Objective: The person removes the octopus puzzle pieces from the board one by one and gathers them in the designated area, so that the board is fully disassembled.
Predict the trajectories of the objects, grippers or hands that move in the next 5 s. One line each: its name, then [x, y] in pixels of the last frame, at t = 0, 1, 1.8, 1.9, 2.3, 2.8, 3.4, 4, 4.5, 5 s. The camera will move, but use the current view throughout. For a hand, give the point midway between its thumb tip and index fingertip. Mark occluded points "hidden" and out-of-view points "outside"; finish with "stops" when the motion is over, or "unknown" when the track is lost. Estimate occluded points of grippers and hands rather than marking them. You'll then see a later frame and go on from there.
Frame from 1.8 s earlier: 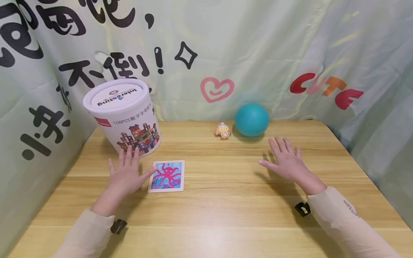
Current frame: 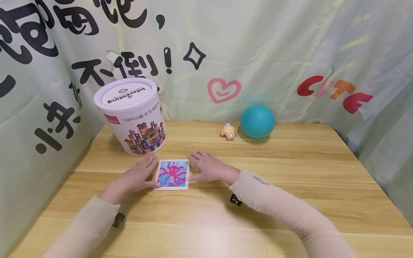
square wooden puzzle board: [172, 175] [182, 174] [212, 174] [215, 174] [220, 174] stops
light blue corner puzzle piece: [165, 166] [175, 165] [203, 164] [206, 164] [211, 165] [211, 165] [210, 164] [210, 163] [210, 162] [217, 159]
blue edge puzzle piece with pink octopus head top: [174, 165] [184, 165] [212, 164] [215, 164] [220, 164] stops
blue corner puzzle piece with pink tip: [183, 166] [192, 165] [221, 164] [223, 165] [228, 165] hidden hidden hidden hidden [229, 165]
blue edge puzzle piece with pink tentacle: [163, 173] [173, 173] [203, 172] [206, 172] [211, 173] stops
pink octopus body puzzle piece: [173, 173] [183, 172] [212, 172] [215, 172] [220, 172] stops
purple-blue edge puzzle piece with pink tentacle: [182, 173] [191, 173] [221, 172] [224, 173] [230, 173] stops
left hand: [162, 171] [174, 174] [204, 170] [206, 169] [211, 171] unknown
right hand: [190, 168] [199, 176] [230, 175] [232, 175] [238, 174] [222, 164] [214, 166] [214, 165] [216, 161] [223, 157]

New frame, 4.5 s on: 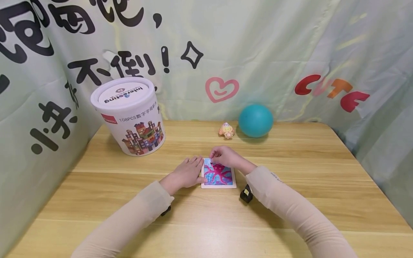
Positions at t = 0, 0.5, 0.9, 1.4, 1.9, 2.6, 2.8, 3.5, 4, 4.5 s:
light blue corner puzzle piece: [208, 162] [215, 158] [238, 154] [246, 156] stops
right hand: [214, 161] [221, 156] [244, 152] [253, 155] [251, 154] [225, 160] [220, 164] [216, 168] [219, 163] [224, 160]

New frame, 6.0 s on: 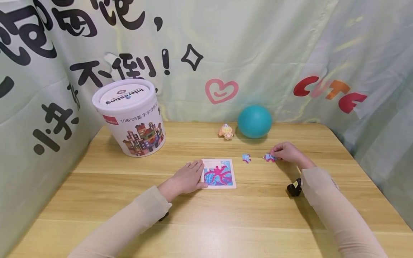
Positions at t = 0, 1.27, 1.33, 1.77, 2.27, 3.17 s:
right hand: [275, 155] [240, 161] [237, 162] [227, 169] [226, 170] [229, 162]

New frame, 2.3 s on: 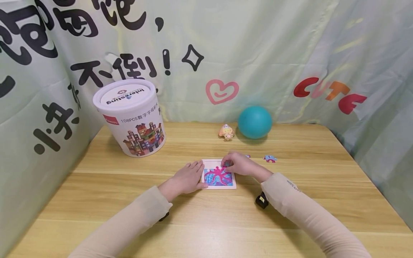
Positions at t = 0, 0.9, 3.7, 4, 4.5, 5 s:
blue corner puzzle piece with pink tip: [227, 165] [226, 163] [299, 159] stops
right hand: [226, 170] [229, 163] [286, 142] [268, 146] [235, 160] [216, 172]

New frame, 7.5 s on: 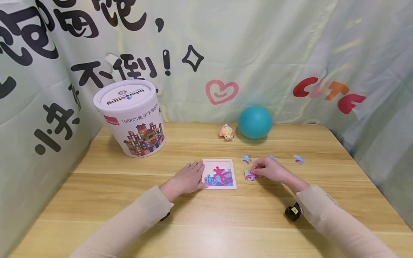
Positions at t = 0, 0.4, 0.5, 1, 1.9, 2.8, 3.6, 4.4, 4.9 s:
pink octopus body puzzle piece: [219, 173] [219, 173] [219, 173] [219, 173] [219, 172] [219, 172] [218, 171] [246, 164] [274, 173]
right hand: [256, 172] [257, 173] [257, 173] [250, 169] [224, 172] [223, 172] [224, 171] [254, 163] [280, 171]

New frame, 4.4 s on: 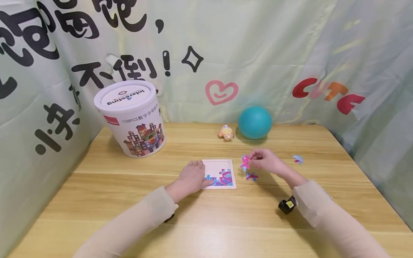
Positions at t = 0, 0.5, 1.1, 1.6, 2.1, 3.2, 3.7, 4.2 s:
pink octopus body puzzle piece: [245, 164] [273, 173] [276, 175] stops
purple-blue edge puzzle piece with pink tentacle: [226, 173] [226, 173] [226, 173] [226, 173] [226, 173] [226, 172] [227, 172] [241, 166]
right hand: [253, 163] [280, 171] [282, 173] [266, 166] [238, 170] [231, 175] [232, 175] [247, 167]

